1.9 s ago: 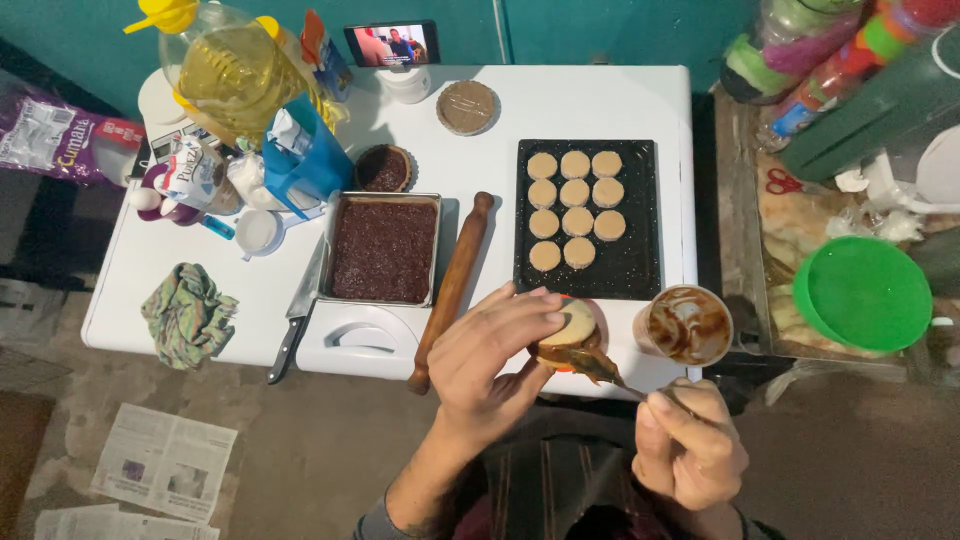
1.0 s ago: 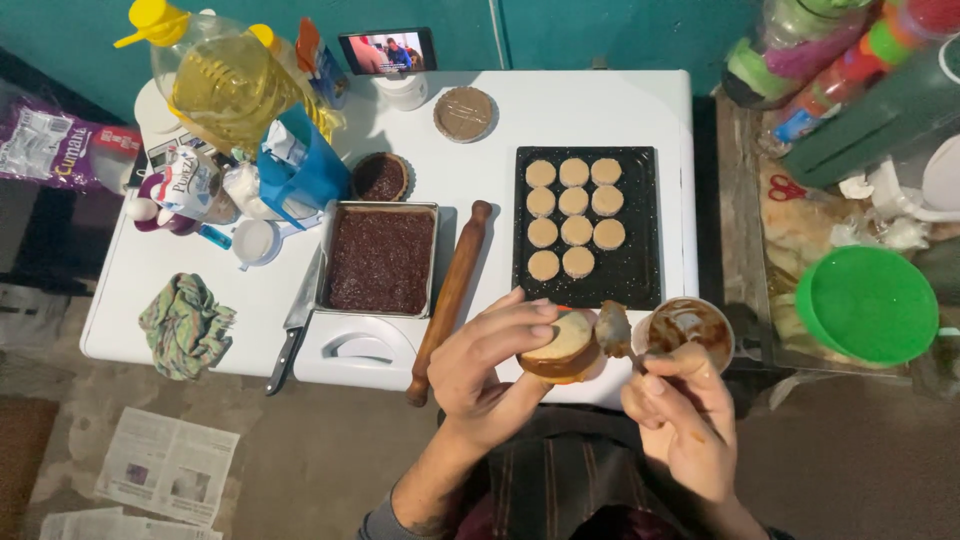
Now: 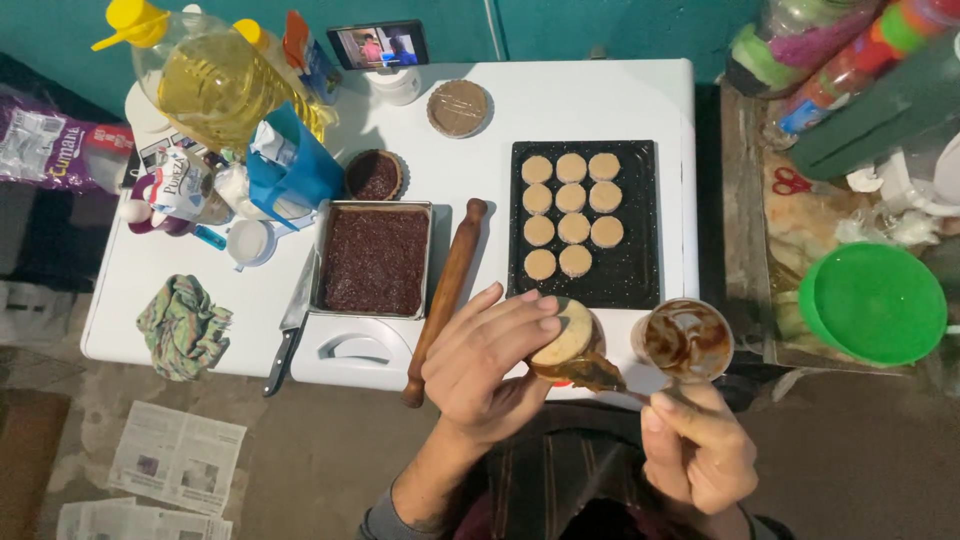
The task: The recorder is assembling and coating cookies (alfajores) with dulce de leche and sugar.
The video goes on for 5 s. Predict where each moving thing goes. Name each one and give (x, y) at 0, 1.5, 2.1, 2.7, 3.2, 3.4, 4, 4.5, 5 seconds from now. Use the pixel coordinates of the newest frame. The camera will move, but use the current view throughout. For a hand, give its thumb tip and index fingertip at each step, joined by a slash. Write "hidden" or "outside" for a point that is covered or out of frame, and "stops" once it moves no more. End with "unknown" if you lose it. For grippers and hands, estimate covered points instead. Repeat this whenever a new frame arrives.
filled sandwich cookie (alfajor): (562, 336) (519, 297) (498, 342) (550, 355) (579, 332) (611, 316) (620, 324) (616, 317) (581, 301)
metal spoon: (619, 387) (698, 335) (685, 327) stops
small red bowl of white coating: (561, 382) (561, 382) (561, 382) (561, 382) (561, 382) (561, 382) (525, 333) (471, 295) (442, 314)
left hand: (556, 344)/(549, 320) (517, 300)/(528, 285) (497, 347)/(503, 335) (555, 361)/(542, 337) (537, 339)/(540, 312) (523, 331)/(497, 308) (532, 363)/(527, 324) (510, 315)/(489, 275) (510, 322)/(498, 277)
right hand: (655, 407)/(673, 395) (732, 364)/(717, 351) (688, 327)/(702, 317) (560, 386)/(555, 346) (585, 351)/(581, 331) (616, 336)/(614, 320) (628, 343)/(631, 333) (626, 338)/(623, 325) (581, 323)/(592, 294)

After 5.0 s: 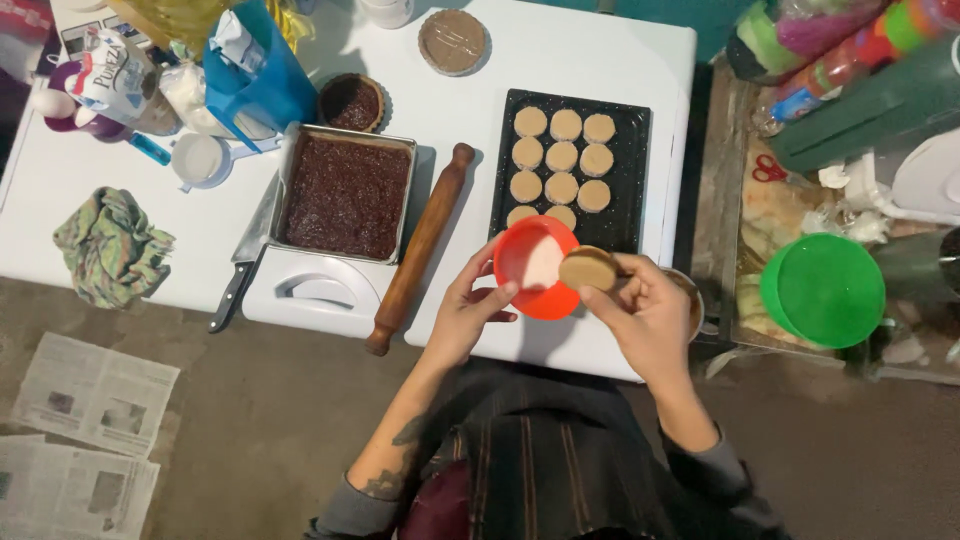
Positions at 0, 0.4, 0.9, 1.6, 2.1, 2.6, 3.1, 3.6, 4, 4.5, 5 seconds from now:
filled sandwich cookie (alfajor): (588, 270) (541, 281) (532, 276) (542, 283) (543, 286) (539, 290) (537, 297) (536, 298) (538, 299) (541, 293) (543, 289)
small red bowl of white coating: (537, 267) (535, 278) (535, 274) (541, 282) (544, 288) (541, 296) (538, 301) (538, 304) (541, 301) (544, 295) (547, 292)
left hand: (512, 285)/(500, 237) (513, 290)/(508, 247) (511, 285)/(507, 245) (513, 282)/(517, 248) (511, 278)/(519, 250) (509, 276)/(521, 254) (504, 275)/(520, 256) (506, 274)/(523, 256) (508, 273)/(524, 256) (509, 266)/(525, 247) (510, 263)/(528, 246)
right hand: (586, 292)/(600, 264) (537, 299)/(550, 259) (535, 299)/(553, 253) (539, 297)/(550, 262) (536, 296)/(550, 268) (536, 306)/(551, 271) (535, 314)/(545, 280) (534, 311)/(545, 281) (539, 312)/(551, 281) (543, 308)/(553, 277) (539, 302)/(556, 274)

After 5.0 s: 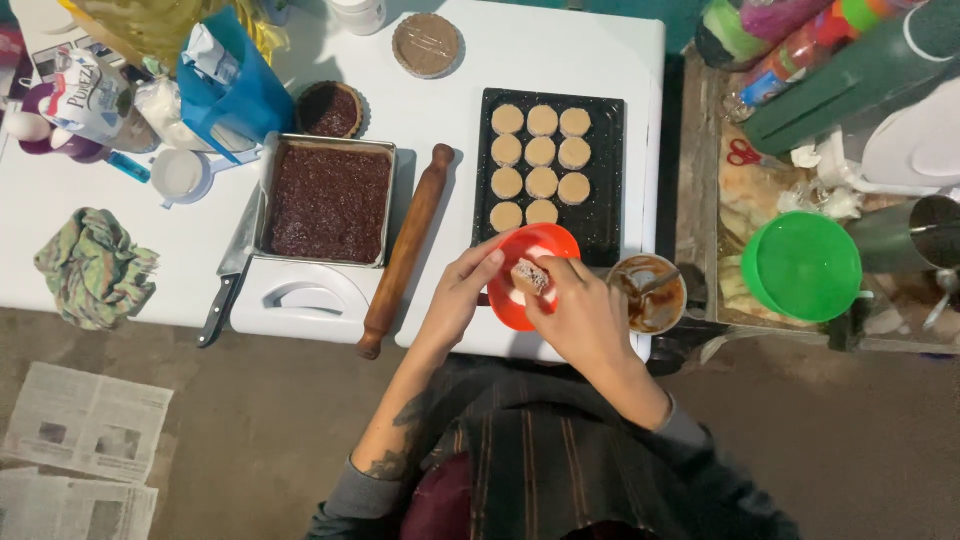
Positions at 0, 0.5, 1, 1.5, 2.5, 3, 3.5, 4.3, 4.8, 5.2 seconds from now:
filled sandwich cookie (alfajor): (530, 276) (531, 274) (531, 274) (528, 273) (525, 281) (526, 280) (530, 282) (528, 277) (543, 251) (551, 243)
small red bowl of white coating: (533, 276) (533, 276) (534, 275) (533, 273) (533, 278) (534, 278) (536, 278) (532, 275) (523, 258) (520, 258)
left hand: (496, 253)/(512, 235) (498, 251)/(514, 234) (497, 251)/(514, 233) (496, 249)/(515, 234) (501, 255)/(517, 236) (499, 254)/(517, 238) (503, 255)/(517, 238) (497, 249)/(513, 231) (482, 235)/(497, 222) (480, 233)/(498, 222)
right hand: (527, 290)/(542, 261) (524, 283)/(539, 257) (525, 290)/(541, 253) (523, 283)/(537, 249) (528, 297)/(542, 268) (516, 284)/(538, 269) (520, 289)/(534, 266) (519, 282)/(535, 260) (554, 260)/(549, 254) (576, 250)/(567, 254)

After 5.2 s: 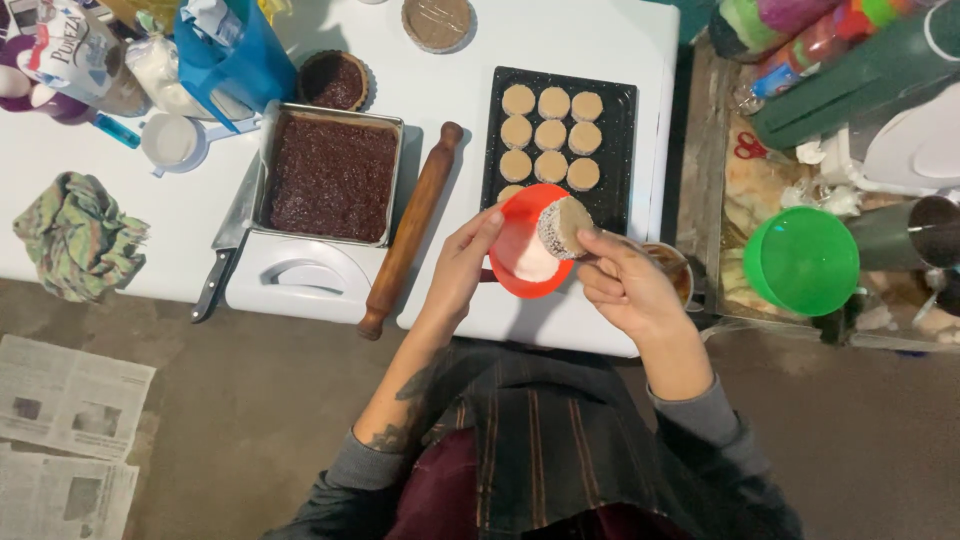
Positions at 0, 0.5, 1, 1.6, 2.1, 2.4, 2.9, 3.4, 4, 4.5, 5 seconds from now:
filled sandwich cookie (alfajor): (566, 228) (533, 250) (530, 245) (506, 233) (501, 218) (522, 220) (617, 181) (586, 220) (581, 219) (587, 214) (591, 203)
small red bowl of white coating: (533, 241) (538, 238) (537, 232) (509, 216) (498, 210) (515, 212) (514, 229) (498, 246) (510, 244) stops
left hand: (493, 215)/(510, 204) (498, 216)/(517, 200) (500, 212)/(517, 196) (474, 199)/(494, 187) (465, 192)/(484, 186) (479, 196)/(498, 191) (478, 223)/(486, 215) (456, 250)/(462, 244) (464, 248)/(469, 242) (463, 243)/(471, 237) (470, 247)/(484, 244)
right hand: (591, 236)/(581, 239) (534, 266)/(549, 235) (528, 260)/(541, 230) (506, 246)/(519, 217) (506, 233)/(514, 199) (524, 232)/(537, 202) (631, 182)/(629, 181) (594, 217)/(595, 215) (587, 214)/(594, 213) (596, 201)/(610, 198) (586, 224)/(587, 221)

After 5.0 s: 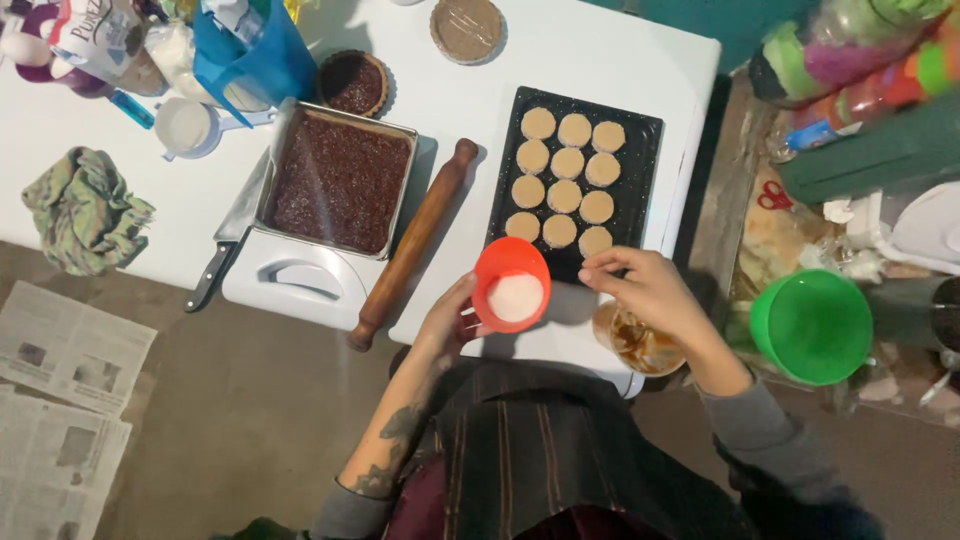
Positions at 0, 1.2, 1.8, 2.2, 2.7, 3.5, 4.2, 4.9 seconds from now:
small red bowl of white coating: (510, 285) (474, 240) (587, 138) (642, 71) (654, 68) (671, 65) stops
left hand: (468, 278)/(484, 273) (436, 239)/(455, 239) (553, 135)/(566, 139) (611, 68)/(615, 69) (632, 53)/(613, 45) (493, 214)/(484, 192) (471, 228)/(468, 205) (500, 254)/(500, 229)
right hand: (585, 276)/(589, 270) (573, 376)/(568, 368) (667, 411)/(665, 419) (701, 409)/(692, 408) (718, 377)/(703, 374) (618, 381)/(693, 295) (626, 372)/(672, 280) (633, 385)/(698, 294)

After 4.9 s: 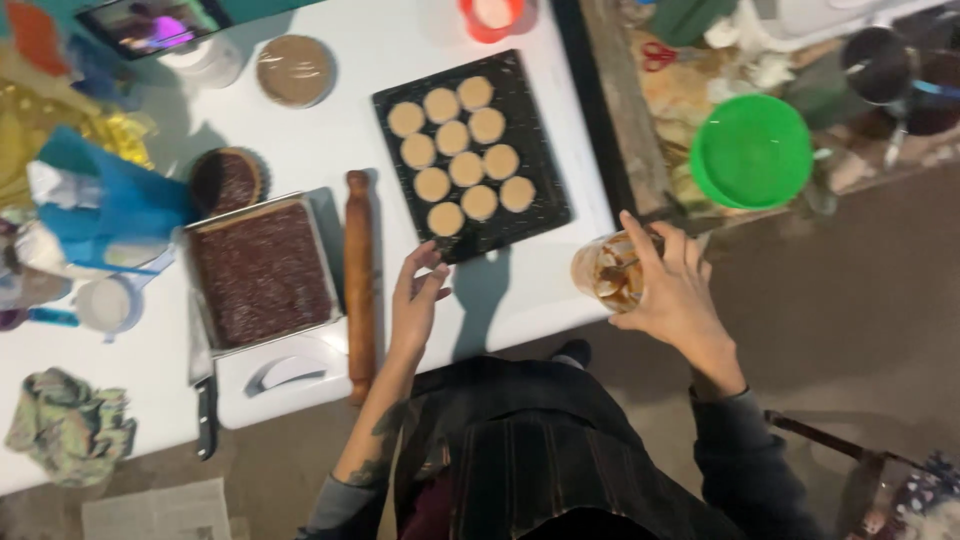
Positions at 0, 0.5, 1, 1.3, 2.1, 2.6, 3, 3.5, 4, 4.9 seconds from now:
metal spoon: (619, 266) (806, 362) (908, 399) (900, 349) (871, 266) (853, 215) (853, 215) (853, 215) hidden hidden
tub of dulce de leche: (610, 272) (786, 353) (883, 389) (884, 343) (819, 207) (812, 206) (812, 206) (812, 206) (812, 206) hidden
green plastic bowl: (751, 152) (751, 152) (751, 152) (740, 178) (753, 144) (743, 140) (743, 140) (743, 140) (743, 140) hidden
left hand: (441, 269)/(432, 245) (604, 297)/(595, 272) (689, 246)/(661, 220) (683, 219)/(651, 195) (692, 191)/(657, 177) (636, 280)/(636, 270) (635, 347)/(630, 334) (554, 439)/(548, 416) outside (242, 523)/(231, 508)
right hand: (616, 327)/(627, 216) (775, 402)/(841, 310) (855, 429)/outside (858, 386)/outside (788, 253)/(880, 151) (928, 260)/(912, 267) (885, 344)/(886, 324) (714, 416)/(703, 398) (528, 532)/(509, 493) (154, 392)/(160, 362)

